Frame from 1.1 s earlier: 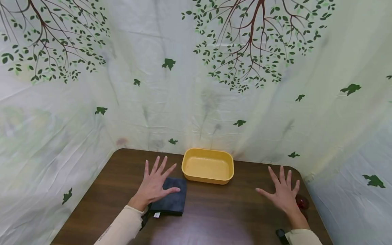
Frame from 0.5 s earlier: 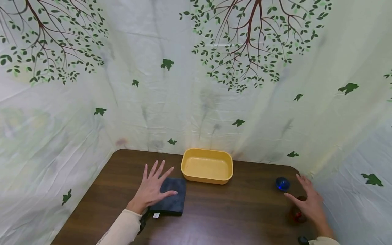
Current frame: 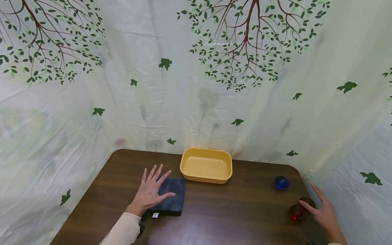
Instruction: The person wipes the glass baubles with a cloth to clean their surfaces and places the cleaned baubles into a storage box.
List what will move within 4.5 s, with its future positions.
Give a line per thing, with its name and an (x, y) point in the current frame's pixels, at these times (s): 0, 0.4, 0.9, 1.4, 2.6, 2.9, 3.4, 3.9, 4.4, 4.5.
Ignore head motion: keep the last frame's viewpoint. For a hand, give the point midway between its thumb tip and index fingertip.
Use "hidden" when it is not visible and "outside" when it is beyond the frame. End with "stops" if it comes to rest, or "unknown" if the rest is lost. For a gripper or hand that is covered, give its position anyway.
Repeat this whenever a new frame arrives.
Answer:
red glass bauble: (307, 204) (307, 204) (316, 207) (316, 208) (316, 210) (315, 209) (315, 211) (316, 210) (326, 206) (327, 205)
right hand: (301, 190) (307, 200) (309, 205) (310, 205) (310, 206) (311, 207) (312, 208) (313, 208) (324, 204) (324, 202)

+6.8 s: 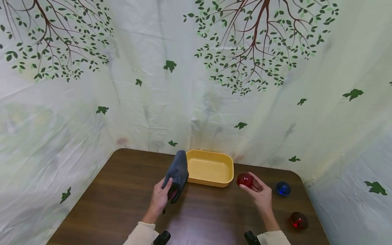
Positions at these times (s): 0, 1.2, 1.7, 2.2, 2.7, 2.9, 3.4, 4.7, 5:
dark gray cloth: (177, 176) (187, 174) (188, 176) (190, 179) (194, 177) (195, 177) (193, 174) (196, 179) (197, 177)
red glass bauble: (244, 181) (205, 172) (198, 173) (199, 175) (201, 174) (204, 173) stops
left hand: (168, 179) (180, 177) (182, 172) (185, 174) (190, 172) stops
right hand: (240, 178) (199, 171) (193, 172) (194, 176) (197, 174) (198, 173) (196, 171) (197, 174) (199, 171)

